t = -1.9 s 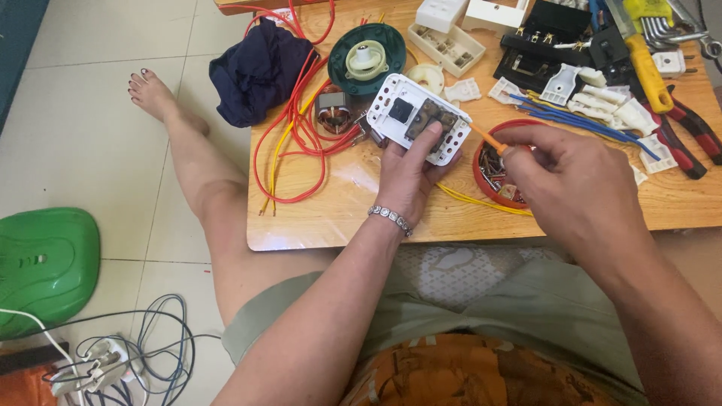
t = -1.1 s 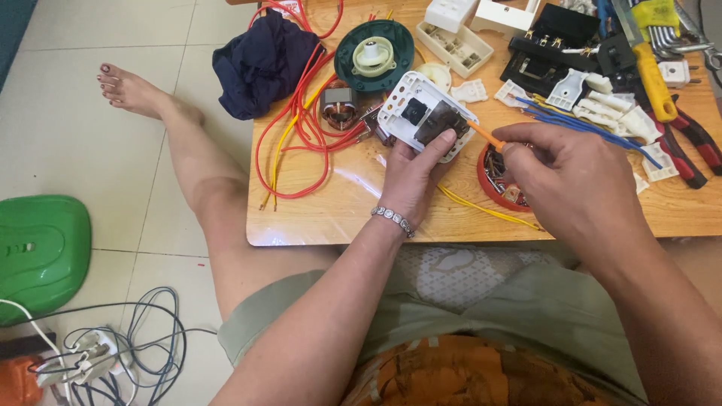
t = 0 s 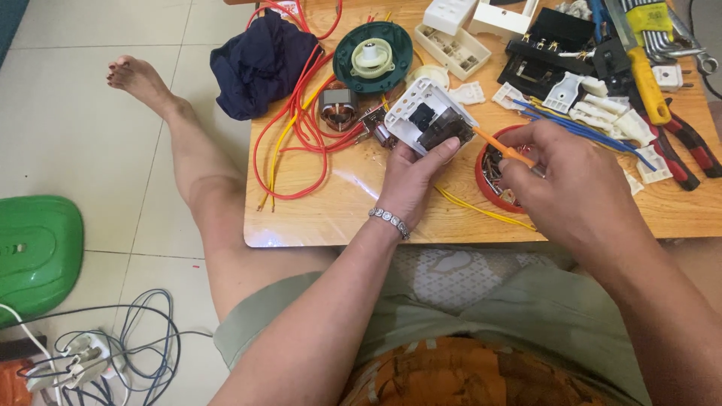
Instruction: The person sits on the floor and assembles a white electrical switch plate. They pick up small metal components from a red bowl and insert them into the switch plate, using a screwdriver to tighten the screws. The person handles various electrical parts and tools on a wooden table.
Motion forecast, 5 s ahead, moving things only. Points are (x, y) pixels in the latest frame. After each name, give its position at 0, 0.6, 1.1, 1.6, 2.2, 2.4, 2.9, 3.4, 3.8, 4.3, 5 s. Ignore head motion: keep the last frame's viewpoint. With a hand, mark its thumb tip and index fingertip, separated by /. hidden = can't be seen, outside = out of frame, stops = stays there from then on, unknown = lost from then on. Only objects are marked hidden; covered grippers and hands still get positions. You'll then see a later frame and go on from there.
orange screwdriver: (505, 151) (498, 162) (503, 143) (509, 136) (498, 145) (497, 143) (498, 142) (499, 143) (503, 152) (500, 156) (549, 125)
left hand: (450, 147)/(444, 133) (448, 144)/(444, 130) (448, 143)/(445, 129) (444, 140)/(445, 130) (451, 146)/(442, 126) (450, 146)/(441, 126) (449, 143)/(442, 128) (454, 147)/(440, 128) (457, 150)/(439, 128) (457, 151)/(440, 129) (431, 136)/(433, 125)
right hand: (514, 169)/(517, 152) (501, 148)/(481, 158) (517, 161)/(510, 139) (529, 133)/(514, 129) (519, 142)/(507, 143) (519, 140)/(507, 145) (521, 139)/(508, 140) (515, 151)/(512, 142) (510, 160)/(510, 151) (505, 168)/(504, 152) (559, 145)/(547, 115)

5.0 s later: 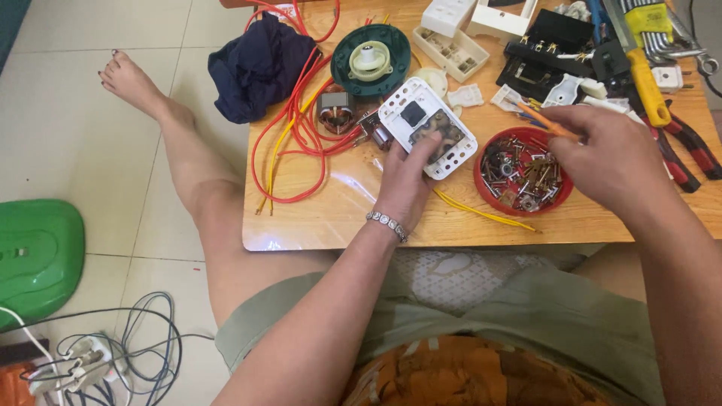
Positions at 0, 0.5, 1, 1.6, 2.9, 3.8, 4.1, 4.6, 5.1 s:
white switch plate: (428, 127) (438, 128) (435, 122) (443, 125) (452, 125) (470, 156) (462, 146) (456, 160) (442, 157)
orange screwdriver: (553, 126) (524, 121) (512, 117) stops
left hand: (433, 138)/(435, 126) (448, 143)/(444, 129) (438, 123)/(448, 123) (440, 133)/(442, 127) (410, 114)/(445, 128) (468, 153)/(459, 134) (455, 147)/(445, 127) (455, 155)/(450, 143) (443, 153)/(440, 144)
right hand: (562, 146)/(551, 117) (547, 131)/(528, 102) (487, 118)/(465, 133) (478, 133)/(475, 118) (488, 131)/(484, 103) (496, 139)/(501, 87) (491, 137)/(489, 100) (505, 138)/(501, 114) (554, 156)/(561, 156)

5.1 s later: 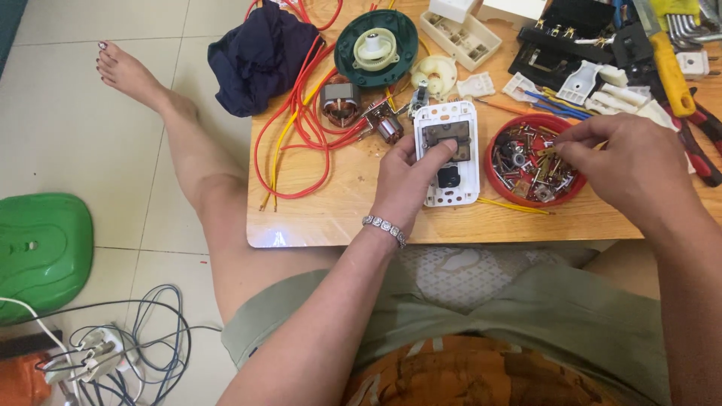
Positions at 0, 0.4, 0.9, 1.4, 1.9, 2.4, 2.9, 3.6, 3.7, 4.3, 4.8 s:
left hand: (447, 149)/(445, 139) (433, 141)/(441, 139) (435, 140)/(442, 137) (441, 141)/(442, 135) (443, 138)/(443, 135) (444, 142)/(446, 140) (443, 144)/(446, 143) (442, 142)/(445, 142) stops
right hand: (566, 150)/(574, 150) (546, 154)/(549, 148) (541, 154)/(545, 151) (551, 149)/(557, 151) (564, 141)/(558, 133) (550, 135)/(550, 119) (578, 137)/(584, 133) (576, 142)/(559, 141) (579, 141)/(567, 148) (544, 150)/(550, 145) (551, 129)/(559, 130)

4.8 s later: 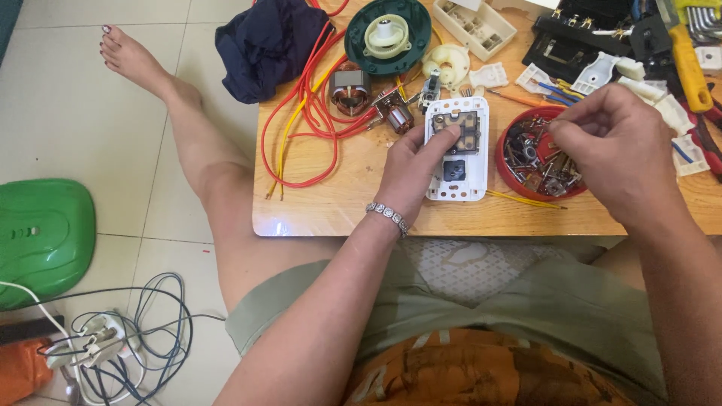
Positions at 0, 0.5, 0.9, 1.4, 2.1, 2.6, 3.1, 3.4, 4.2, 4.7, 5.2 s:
small metal screw: (549, 126) (532, 110) (535, 111) (538, 107) (491, 138) (497, 134) (494, 135) (491, 137) (479, 134) (481, 136) (488, 131)
left hand: (452, 133)/(454, 135) (451, 137)/(454, 137) (452, 139)/(453, 138) (450, 138)/(452, 136) (457, 141)/(454, 140) (428, 130)/(445, 136) (417, 127)/(446, 131) (450, 143)/(455, 138) stops
right hand: (561, 126)/(568, 127) (543, 108)/(535, 109) (545, 114)/(535, 104) (548, 108)/(534, 103) (501, 140)/(503, 135) (510, 131)/(504, 138) (505, 134)/(500, 138) (502, 135)/(496, 136) (489, 134)/(490, 137) (491, 135)/(492, 144) (498, 129)/(494, 138)

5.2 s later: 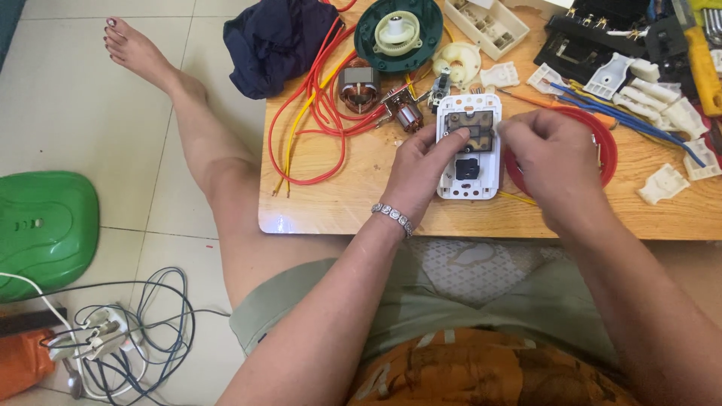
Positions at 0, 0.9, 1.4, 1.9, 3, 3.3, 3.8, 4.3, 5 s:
small metal screw: (498, 129) (482, 174) (548, 146) hidden hidden hidden hidden hidden hidden
left hand: (460, 137)/(463, 130) (462, 138)/(462, 129) (447, 127)/(455, 130) (443, 125)/(455, 128) (464, 139)/(463, 133) stops
right hand: (509, 127)/(504, 136) (492, 184)/(489, 173) (562, 144)/(575, 147) (577, 142)/(585, 143) (593, 136)/(596, 136) (578, 133)/(590, 132) (578, 129)/(587, 134) (613, 118)/(613, 115) (611, 96)/(612, 97)

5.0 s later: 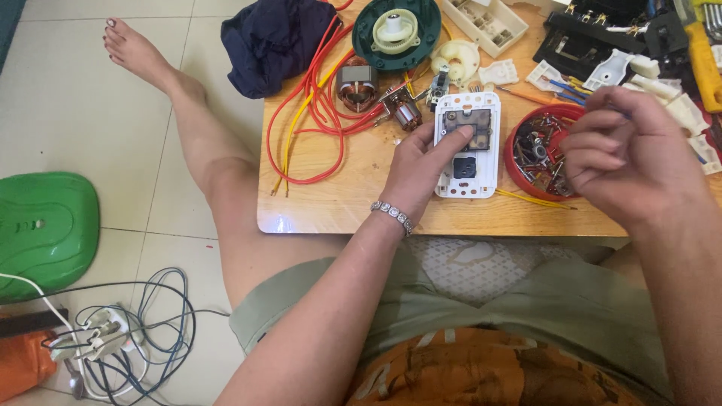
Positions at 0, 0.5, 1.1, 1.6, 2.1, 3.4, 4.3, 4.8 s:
small metal screw: (590, 104) (498, 121) (490, 131) (489, 131) (490, 132) hidden hidden hidden
right hand: (611, 93)/(612, 94) (510, 124)/(504, 119) (498, 136)/(496, 133) (500, 135)/(494, 130) (499, 137)/(496, 133) (613, 124)/(618, 126) (595, 139)/(602, 137) (582, 131)/(597, 135)

